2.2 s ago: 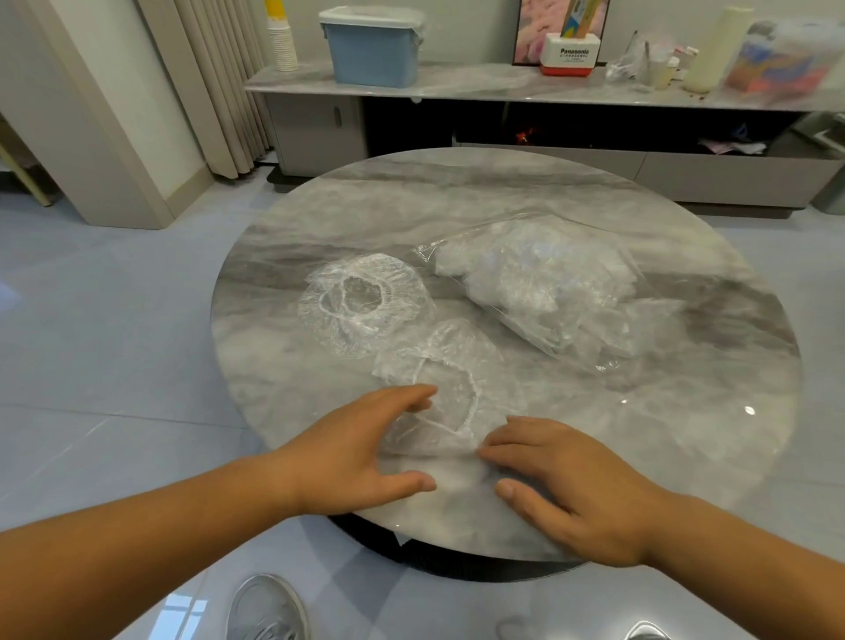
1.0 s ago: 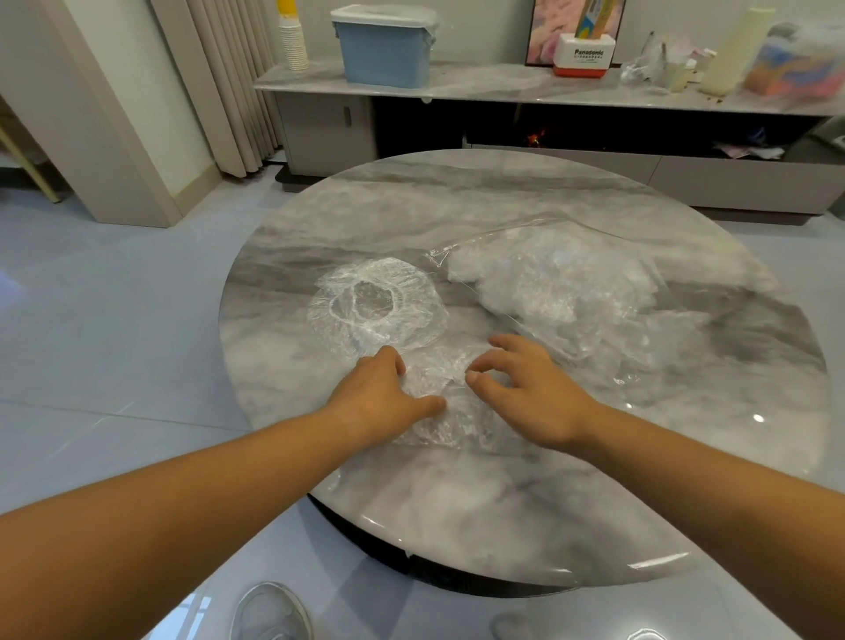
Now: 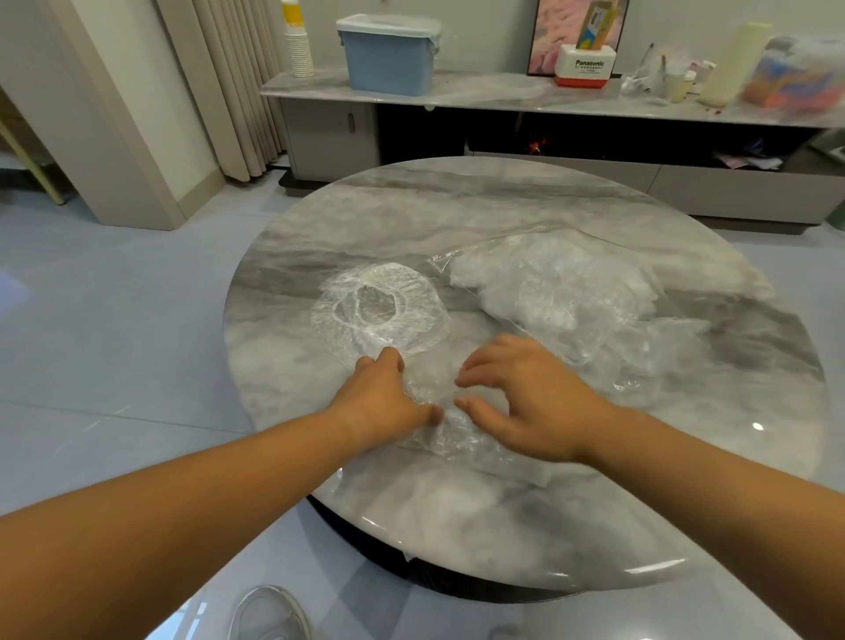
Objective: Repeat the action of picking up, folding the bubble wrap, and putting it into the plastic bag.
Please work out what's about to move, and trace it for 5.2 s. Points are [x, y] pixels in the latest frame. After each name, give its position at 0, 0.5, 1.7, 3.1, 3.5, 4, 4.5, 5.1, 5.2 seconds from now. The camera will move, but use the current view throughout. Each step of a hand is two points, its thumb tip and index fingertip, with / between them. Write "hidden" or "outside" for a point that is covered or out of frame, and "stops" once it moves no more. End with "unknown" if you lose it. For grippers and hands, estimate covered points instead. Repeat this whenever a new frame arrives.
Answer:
clear elastic-rimmed plastic wrap: [456, 420] [442, 441] [476, 436] [505, 396] [518, 425] [517, 440] [495, 442] [544, 397] [561, 390]
left hand: [447, 412]/[406, 366] [445, 418]/[402, 412] [447, 428]/[467, 418] [498, 392]/[499, 383] [510, 435]/[529, 405] [511, 430]/[530, 424] [514, 413]/[521, 438] [542, 396]/[546, 360] [557, 387]/[564, 351]
right hand: [455, 400]/[457, 397] [467, 516]/[450, 447] [491, 498]/[475, 465] [562, 416]/[538, 413] [591, 372]/[539, 404] [551, 427]/[518, 417] [539, 502]/[514, 411] [614, 370]/[556, 395] [625, 364]/[571, 396]

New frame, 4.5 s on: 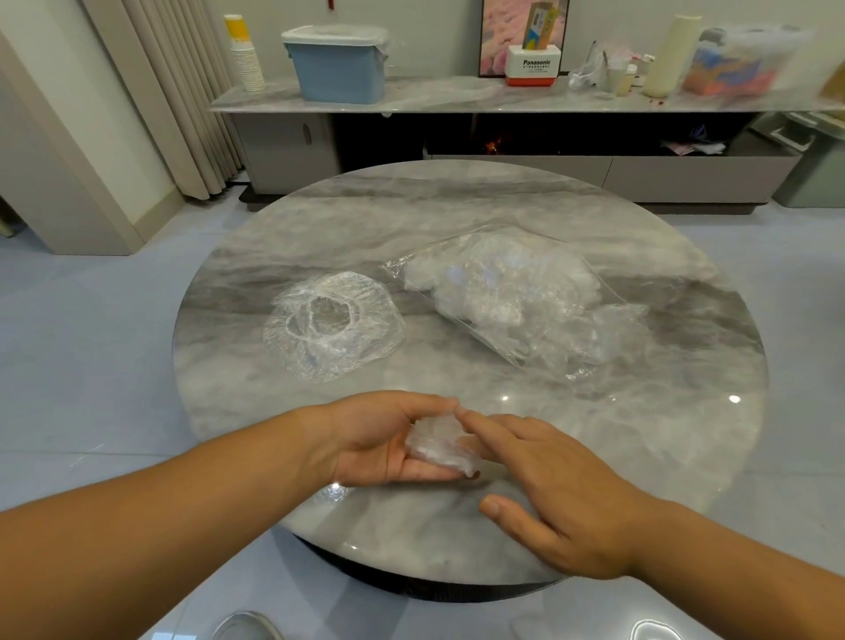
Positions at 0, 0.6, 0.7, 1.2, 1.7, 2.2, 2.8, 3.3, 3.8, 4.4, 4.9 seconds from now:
clear elastic-rimmed plastic wrap: [442, 443] [486, 394] [501, 386] hidden hidden hidden hidden hidden hidden hidden hidden
clear elastic-rimmed plastic wrap: [334, 322] [334, 322] [334, 322] [334, 322] [334, 322] [334, 322] [334, 322] [334, 322] [338, 317] [351, 327] [409, 404]
clear plastic bag of wraps: [514, 293] [514, 293] [514, 293] [530, 297] [511, 288] [506, 284] [482, 280] [490, 295] stops
left hand: [459, 412]/[472, 437] [485, 393]/[489, 357] [498, 383]/[504, 347] [591, 352]/[573, 313] [554, 372]/[526, 332] [549, 410]/[521, 396] [532, 444]/[502, 414] [523, 435]/[510, 366] [369, 379]/[355, 361] [351, 388]/[351, 343] [401, 495]/[422, 453]
right hand: [480, 499]/[453, 411] [545, 362]/[496, 391] [556, 355]/[510, 391] [700, 287]/[629, 326] [605, 268]/[546, 312] [561, 268]/[509, 298] [515, 228]/[491, 259] [545, 253]/[526, 272] [441, 332]/[435, 353] [415, 418]/[406, 397] [454, 517]/[442, 511]

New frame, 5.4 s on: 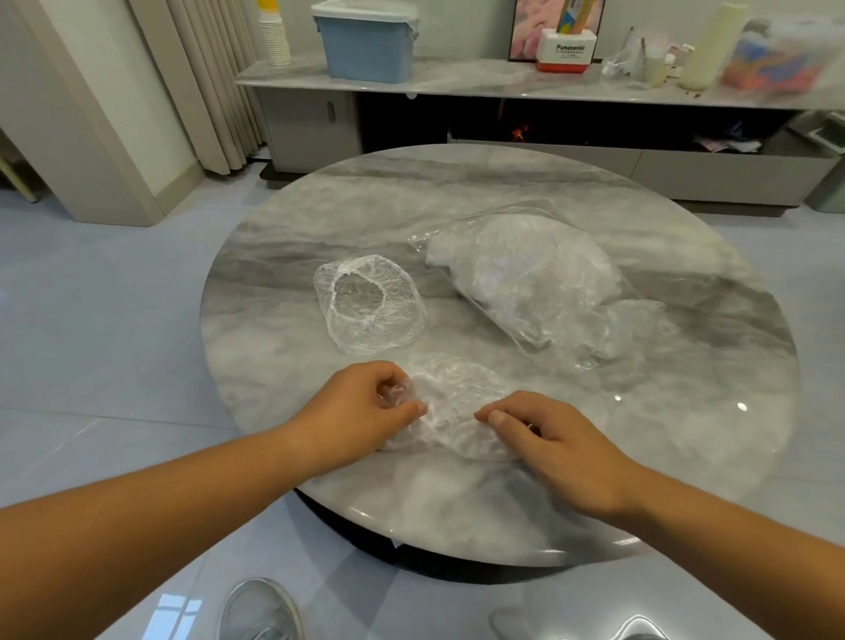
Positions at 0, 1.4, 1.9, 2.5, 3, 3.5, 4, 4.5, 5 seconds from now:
clear elastic-rimmed plastic wrap: [449, 406] [417, 423] [396, 440] [428, 436] [448, 436] [457, 426] [470, 413] [459, 426] [475, 348]
left hand: [426, 404]/[411, 398] [412, 454]/[394, 386] [411, 411]/[361, 437] [412, 438]/[431, 412] [429, 416]/[422, 400] [447, 435]/[443, 428] [468, 437]/[487, 417] [466, 378]/[501, 422] [473, 343]/[482, 331]
right hand: [490, 413]/[485, 437] [443, 464]/[429, 444] [433, 496]/[418, 460] [445, 507]/[421, 458] [461, 522]/[451, 484] [489, 497]/[469, 448] [536, 349]/[489, 376] [495, 473]/[476, 386] [563, 362]/[509, 366]

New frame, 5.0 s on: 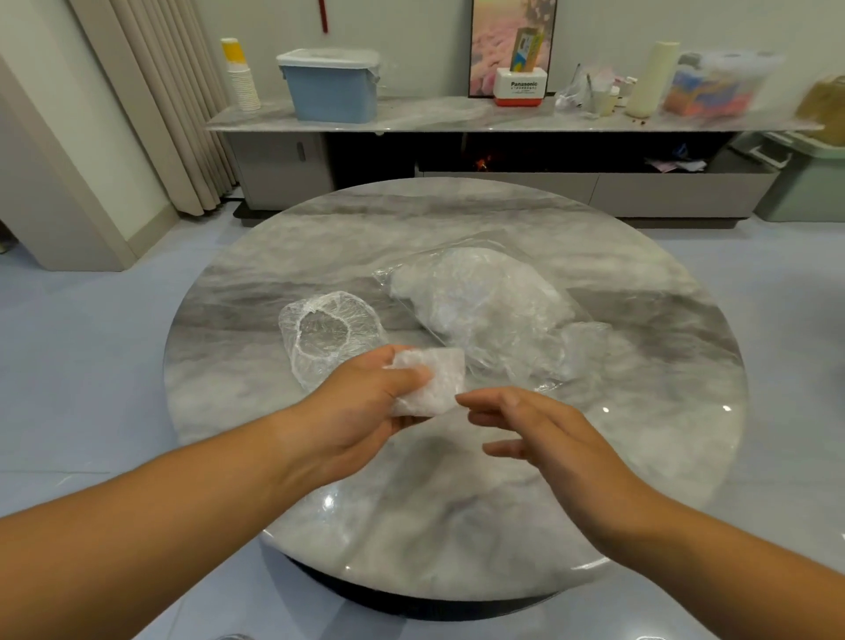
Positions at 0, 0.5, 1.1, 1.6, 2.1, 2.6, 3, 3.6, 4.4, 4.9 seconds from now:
clear elastic-rimmed plastic wrap: [430, 380] [508, 298] hidden hidden hidden hidden hidden hidden hidden hidden
clear elastic-rimmed plastic wrap: [331, 334] [331, 334] [331, 334] [331, 334] [331, 334] [336, 331] [372, 385] [403, 410] [401, 430] [406, 437]
clear plastic bag of wraps: [486, 310] [516, 318] [519, 304] [505, 291] [515, 325] stops
left hand: [426, 376]/[435, 363] [548, 287]/[544, 282] [564, 302]/[547, 258] [580, 334]/[567, 284] [564, 354]/[557, 307] [378, 401]/[361, 392] [381, 492]/[392, 453] [365, 511]/[379, 448] [386, 451]/[347, 422] [382, 444]/[344, 418]
right hand: [501, 394]/[454, 399] [671, 307]/[595, 337] [664, 287]/[570, 314] [653, 242]/[562, 271] [655, 293]/[613, 316] [472, 351]/[441, 404] [418, 490]/[408, 482] [434, 469]/[414, 469] [405, 400]/[399, 404] [390, 377]/[394, 391]

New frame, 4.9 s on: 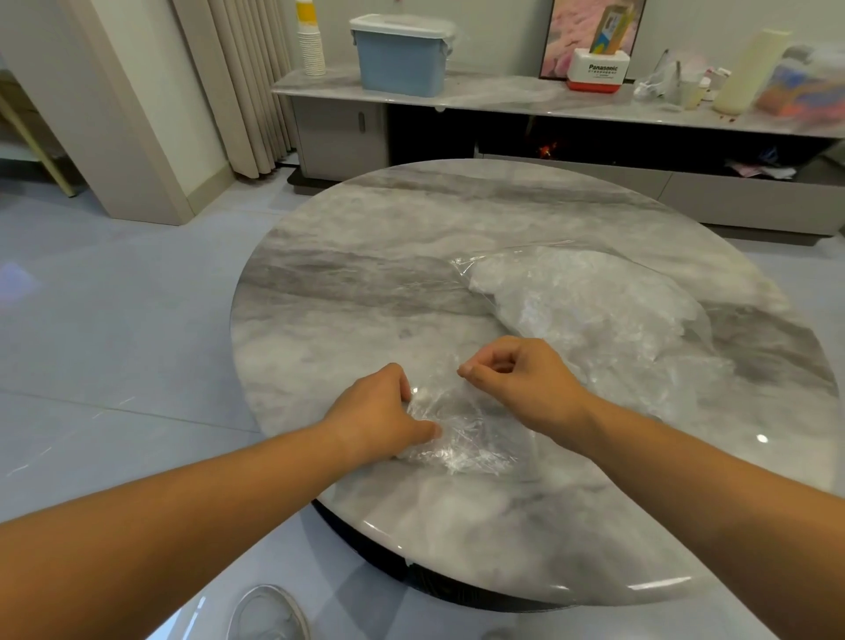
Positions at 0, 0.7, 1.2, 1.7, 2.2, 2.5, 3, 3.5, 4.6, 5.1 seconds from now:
clear elastic-rimmed plastic wrap: [462, 425] [456, 457] [467, 445] [489, 442] [499, 444] [506, 446] [504, 399] [516, 458] hidden hidden
clear plastic bag of wraps: [597, 321] [597, 321] [597, 321] [597, 321] [597, 321] [597, 321] [597, 321] [597, 321] [618, 326] [589, 318]
left hand: [444, 429]/[407, 399] [452, 443]/[406, 437] [456, 425]/[431, 427] [460, 437]/[478, 420] [490, 416]/[470, 397] [491, 437]/[476, 418] [487, 407]/[498, 392] [485, 446]/[523, 439] [700, 383]/[683, 337] [684, 400]/[638, 314]
right hand: [462, 364]/[466, 378] [474, 528]/[451, 478] [473, 510]/[449, 475] [498, 495]/[474, 467] [496, 520]/[483, 499] [513, 529]/[490, 493] [569, 403]/[532, 417] [575, 435]/[529, 447] outside/[757, 390] [783, 264]/[649, 294]

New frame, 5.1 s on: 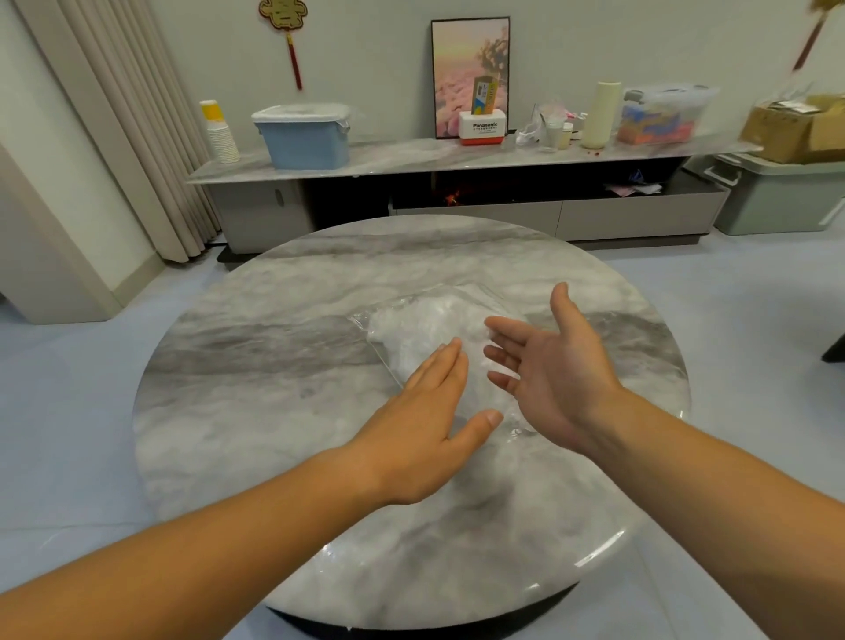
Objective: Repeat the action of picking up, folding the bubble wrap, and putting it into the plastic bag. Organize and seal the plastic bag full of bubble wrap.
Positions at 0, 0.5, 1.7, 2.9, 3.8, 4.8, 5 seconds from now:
clear plastic bag of wraps: [456, 350] [411, 352] [431, 371] [440, 376] [446, 375] stops
left hand: [497, 411]/[468, 343] [459, 443]/[446, 360] [413, 452]/[399, 450] [377, 495]/[387, 474] [424, 504]/[436, 446] [430, 493]/[425, 446] [429, 492]/[426, 441]
right hand: [554, 286]/[481, 324] [492, 274]/[439, 314] [434, 342]/[423, 309] [455, 496]/[461, 484] [462, 492]/[453, 455] [462, 516]/[471, 483] [459, 509]/[455, 462]

